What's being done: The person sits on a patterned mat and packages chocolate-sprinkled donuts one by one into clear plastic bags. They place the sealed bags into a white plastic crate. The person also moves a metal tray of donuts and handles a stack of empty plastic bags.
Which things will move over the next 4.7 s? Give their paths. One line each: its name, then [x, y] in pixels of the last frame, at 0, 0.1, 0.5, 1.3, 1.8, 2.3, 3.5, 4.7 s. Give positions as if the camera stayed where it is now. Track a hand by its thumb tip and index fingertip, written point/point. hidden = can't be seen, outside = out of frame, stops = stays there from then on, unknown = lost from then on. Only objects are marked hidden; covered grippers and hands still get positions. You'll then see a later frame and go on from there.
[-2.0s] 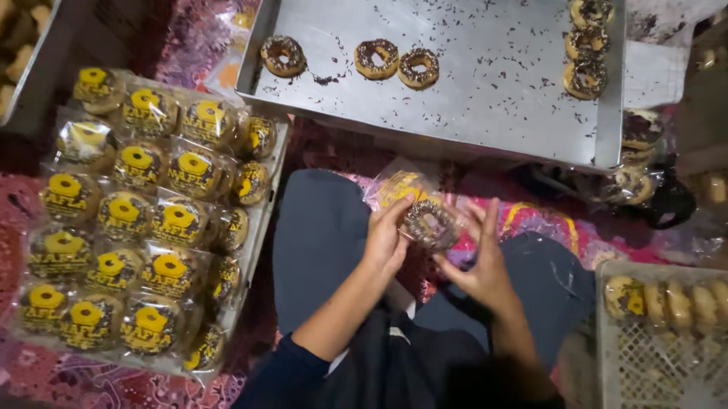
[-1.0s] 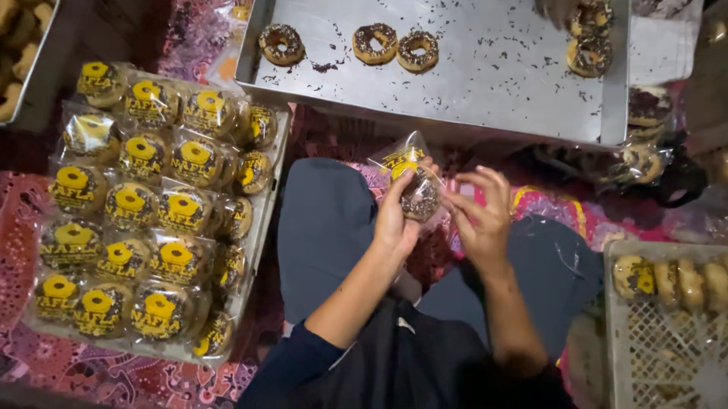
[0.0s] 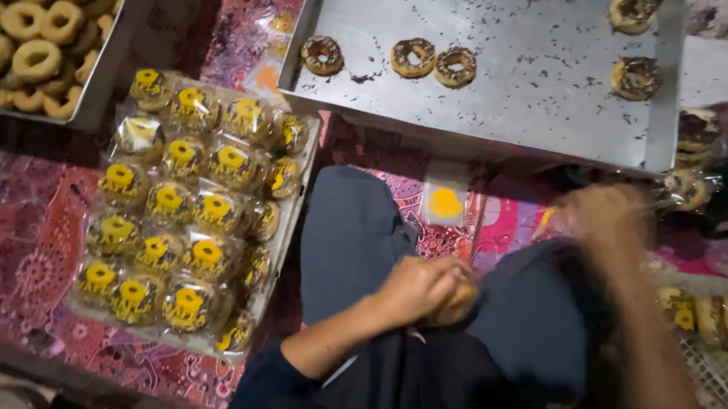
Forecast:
chocolate-sprinkled donut: [455, 300] [449, 293] [429, 268] [514, 217] stops
chocolate-sprinkled donut: [455, 67] [455, 67] [455, 67] [455, 67] [455, 67] [455, 67] [452, 190] [402, 234]
clear plastic bag with yellow logo: [455, 300] [449, 292] [429, 264] [514, 217] stops
clear plastic bag with yellow logo: hidden hidden hidden [448, 197] [458, 199] [382, 148] [458, 189] [402, 227]
left hand: [460, 277]/[469, 274] [463, 295]/[472, 290] [410, 224]/[419, 224] [430, 199]/[423, 189] [443, 207]/[434, 182] [369, 149]/[388, 144] [457, 198]/[462, 180] [377, 220]/[382, 223]
right hand: [526, 258]/[521, 235] [532, 259]/[523, 214] [447, 229]/[435, 225] [511, 217]/[533, 205] [453, 174]/[453, 168] [463, 123]/[483, 66] [485, 222]/[522, 186] [428, 219]/[421, 215]

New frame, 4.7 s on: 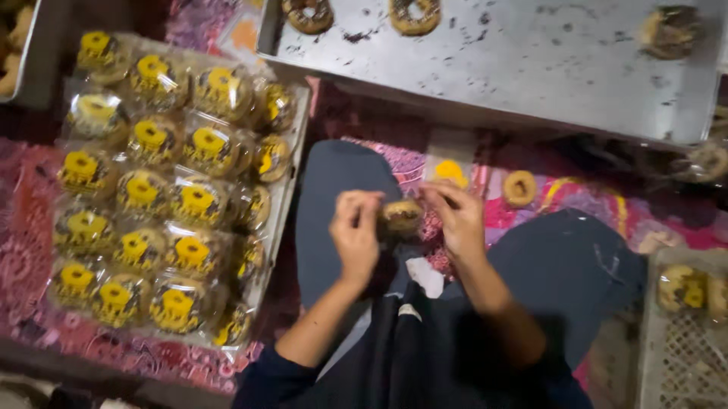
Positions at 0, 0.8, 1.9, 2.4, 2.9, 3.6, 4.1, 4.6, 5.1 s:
chocolate-sprinkled donut: [400, 219] [551, 182] hidden [537, 177] [537, 177] [537, 177] [537, 177] [537, 177] hidden
chocolate-sprinkled donut: [415, 11] [415, 11] [415, 11] [442, 144] [427, 147] [465, 261] [429, 244] [363, 209] [558, 175]
clear plastic bag with yellow logo: [400, 217] [553, 179] hidden [537, 177] [537, 177] [537, 177] [537, 177] [537, 177] hidden
clear plastic bag with yellow logo: hidden [474, 169] [338, 115] [372, 105] [438, 153] [467, 263] [430, 239] [363, 208] [558, 175]
left hand: [373, 207]/[378, 208] [459, 172]/[455, 153] [335, 108]/[353, 102] [362, 105]/[385, 95] [449, 148]/[447, 140] [464, 258]/[483, 251] [413, 206]/[422, 201] [347, 229]/[344, 223] [455, 175]/[450, 145]
right hand: [429, 200]/[422, 196] [548, 174]/[572, 165] [443, 67]/[459, 21] [432, 157]/[500, 82] [488, 176]/[530, 131] [511, 219]/[523, 197] [454, 204]/[432, 205] [384, 216]/[387, 214] [563, 177]/[579, 172]

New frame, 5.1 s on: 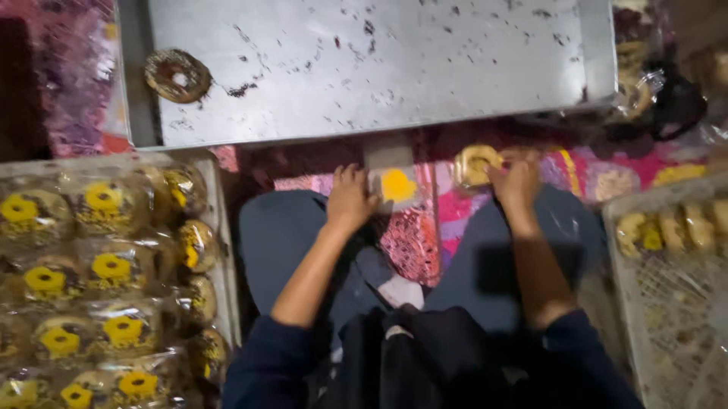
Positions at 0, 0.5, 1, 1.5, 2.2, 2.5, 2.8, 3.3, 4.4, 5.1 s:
chocolate-sprinkled donut: [477, 166] [458, 170] [458, 170] [458, 170] [458, 170] [458, 170] [458, 170] [458, 170] hidden [673, 308]
chocolate-sprinkled donut: [177, 75] [177, 75] [177, 75] [276, 162] [354, 199] [382, 271] [392, 295] [382, 314] [472, 164] [703, 305]
clear plastic bag with yellow logo: [477, 166] [458, 170] [458, 170] [458, 170] [458, 170] [458, 170] [458, 170] [458, 170] hidden [673, 308]
clear plastic bag with yellow logo: [395, 184] [391, 190] [183, 186] [191, 162] [344, 206] [380, 278] [391, 310] [378, 320] [474, 165] [709, 306]
left hand: [381, 200]/[367, 171] [377, 195]/[369, 170] [187, 186]/[205, 169] [184, 178]/[207, 157] [344, 202]/[339, 185] [367, 248]/[381, 235] [392, 294]/[396, 281] [345, 269]/[360, 255] [457, 171]/[451, 159] [423, 254]/[427, 223]
right hand: [482, 166]/[495, 156] [370, 175]/[375, 170] [227, 133]/[222, 91] [275, 179]/[300, 75] [381, 225]/[375, 192] [411, 238]/[404, 223] [443, 230]/[447, 215] [382, 276]/[370, 268] [477, 161]/[488, 157] [637, 311]/[696, 285]

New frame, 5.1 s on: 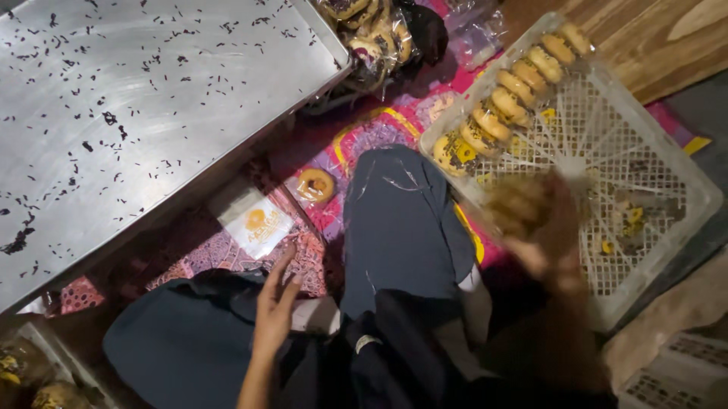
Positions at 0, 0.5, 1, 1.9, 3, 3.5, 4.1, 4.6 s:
chocolate-sprinkled donut: [315, 185] [315, 185] [315, 185] [315, 185] [580, 148] [508, 180] hidden hidden
chocolate-sprinkled donut: [508, 216] [500, 206] [494, 198] [494, 198] [494, 198] [494, 198] hidden hidden
chocolate-sprinkled donut: [518, 203] [506, 182] [510, 183] [510, 183] [510, 183] [510, 183] hidden hidden
chocolate-sprinkled donut: [527, 191] [523, 166] [524, 174] [524, 174] [524, 174] [524, 174] hidden hidden
clear plastic bag with yellow logo: [315, 185] [315, 185] [315, 185] [315, 185] [580, 148] [508, 180] hidden hidden
clear plastic bag with yellow logo: [508, 216] [500, 206] [494, 198] [494, 198] [494, 198] [494, 198] hidden hidden
clear plastic bag with yellow logo: [518, 203] [506, 182] [510, 183] [510, 183] [510, 183] [510, 183] hidden hidden
clear plastic bag with yellow logo: [527, 191] [523, 166] [524, 174] [524, 174] [524, 174] [524, 174] hidden hidden
left hand: [302, 279]/[293, 248] [270, 318]/[259, 295] [242, 341]/[236, 322] [170, 348]/[160, 336] [170, 318]/[165, 316] [138, 341]/[121, 338] [139, 316]/[132, 316] [135, 317]/[130, 316]
right hand: [489, 224]/[510, 179] [479, 200]/[526, 158] [509, 230]/[533, 214] [474, 216]/[482, 209] [559, 144]/[566, 128] [363, 246]/[371, 210] [284, 222]/[283, 218] [288, 219]/[284, 214]

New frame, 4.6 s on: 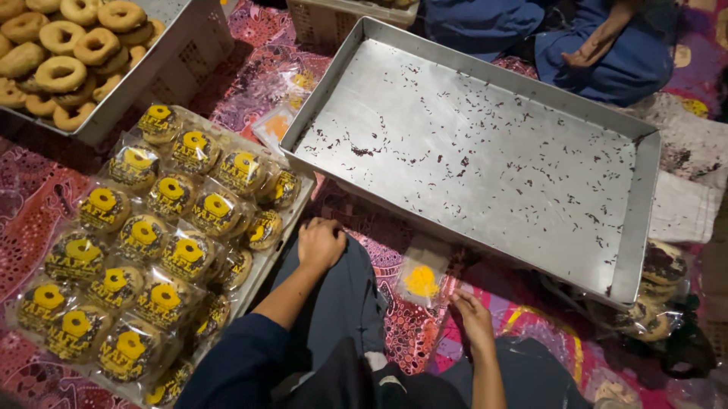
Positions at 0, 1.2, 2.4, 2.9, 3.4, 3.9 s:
right hand: [457, 297]/[455, 290] [449, 301]/[449, 292] [438, 304]/[440, 295] stops

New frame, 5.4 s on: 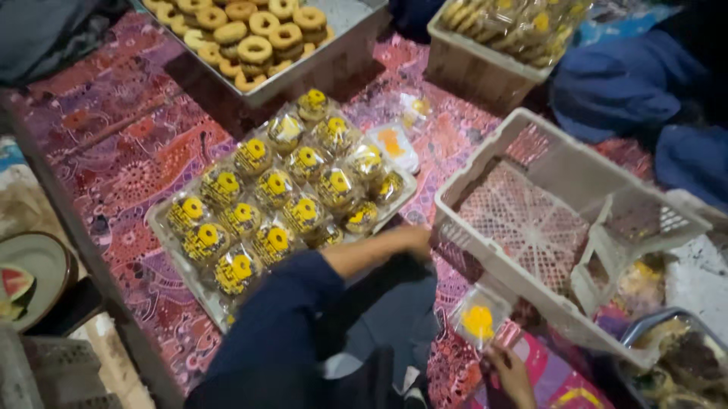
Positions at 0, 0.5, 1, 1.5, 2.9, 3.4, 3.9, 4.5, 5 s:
left hand: [427, 233]/[428, 223] [354, 247]/[356, 239] [342, 383]/[342, 390] [344, 387]/[343, 399] [335, 380]/[334, 396] [330, 378]/[329, 394] [335, 377]/[333, 395] stops

